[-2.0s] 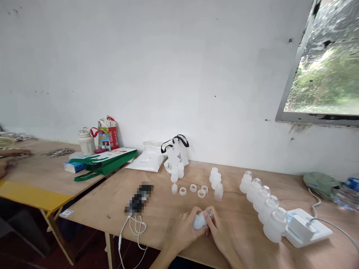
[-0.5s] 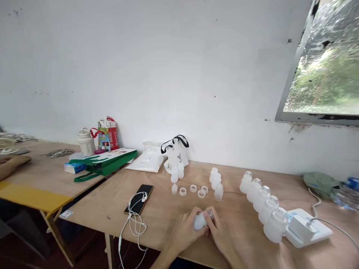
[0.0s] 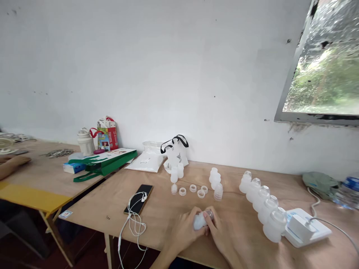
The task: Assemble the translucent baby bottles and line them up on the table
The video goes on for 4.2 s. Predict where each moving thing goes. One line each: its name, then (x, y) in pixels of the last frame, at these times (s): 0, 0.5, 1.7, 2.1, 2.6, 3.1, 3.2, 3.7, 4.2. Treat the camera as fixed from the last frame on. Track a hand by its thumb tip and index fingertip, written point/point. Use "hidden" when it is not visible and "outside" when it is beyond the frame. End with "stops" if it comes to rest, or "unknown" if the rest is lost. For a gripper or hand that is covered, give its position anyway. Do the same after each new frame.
assembled translucent baby bottle with cap: (201, 220) (201, 220) (196, 206) (194, 207) (202, 214) (203, 214) (203, 214) (219, 212) (236, 210)
left hand: (204, 228)/(202, 217) (205, 228)/(202, 217) (198, 213)/(194, 197) (197, 210)/(192, 195) (206, 225)/(202, 205) (207, 230)/(206, 212) (207, 231)/(205, 213) (208, 234)/(207, 214) (207, 233)/(208, 222)
right hand: (204, 212)/(205, 222) (204, 212)/(205, 222) (246, 200)/(245, 191) (266, 200)/(267, 195) (208, 216)/(207, 199) (202, 223)/(203, 215) (201, 224)/(203, 215) unknown

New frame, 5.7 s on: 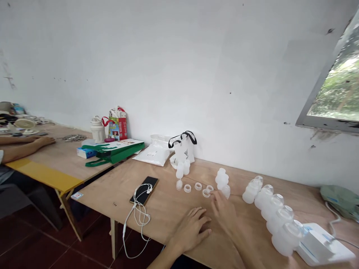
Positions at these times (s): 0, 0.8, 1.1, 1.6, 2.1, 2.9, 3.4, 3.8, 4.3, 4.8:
left hand: (211, 235)/(212, 222) (182, 202)/(184, 190) (185, 206)/(187, 190) (187, 207)/(191, 201) (188, 207)/(190, 204) (187, 207)/(190, 201) (182, 201)/(185, 185) (188, 200)/(188, 188) (190, 196)/(192, 191) (182, 187)/(181, 177)
right hand: (213, 198)/(208, 196) (189, 197)/(183, 191) (192, 199)/(184, 192) (208, 193)/(204, 188) (207, 193)/(203, 189) (203, 201)/(194, 193) (208, 198)/(201, 188) (208, 200)/(200, 187) (212, 187)/(206, 177) (228, 174)/(222, 171)

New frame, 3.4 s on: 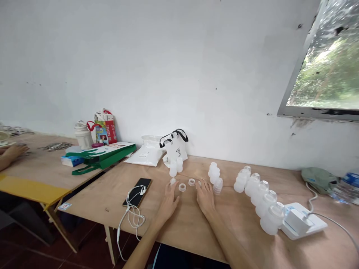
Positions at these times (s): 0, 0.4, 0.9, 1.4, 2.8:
bunch of translucent bottle bodies: (214, 173) (214, 173) (214, 173) (214, 173) (201, 205)
left hand: (176, 198)/(179, 183) (182, 197)/(183, 186) (185, 193)/(187, 188) (176, 185)/(175, 176) (176, 183)/(178, 178)
right hand: (202, 192)/(195, 184) (203, 195)/(194, 183) (205, 182)/(199, 173) (219, 168)/(215, 165) (207, 201)/(202, 196)

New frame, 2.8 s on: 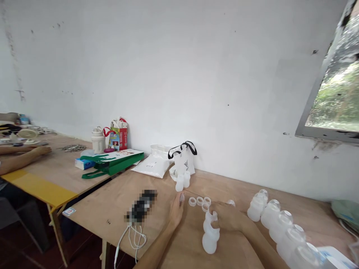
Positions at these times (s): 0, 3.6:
bunch of translucent bottle bodies: (211, 230) (212, 218)
white screw ring: (205, 206) (188, 239)
stack of clear silicone nipples: (182, 197) (178, 225)
left hand: (182, 199)/(185, 193) (183, 227)/(184, 222)
right hand: (217, 226)/(211, 218) (188, 235)/(184, 239)

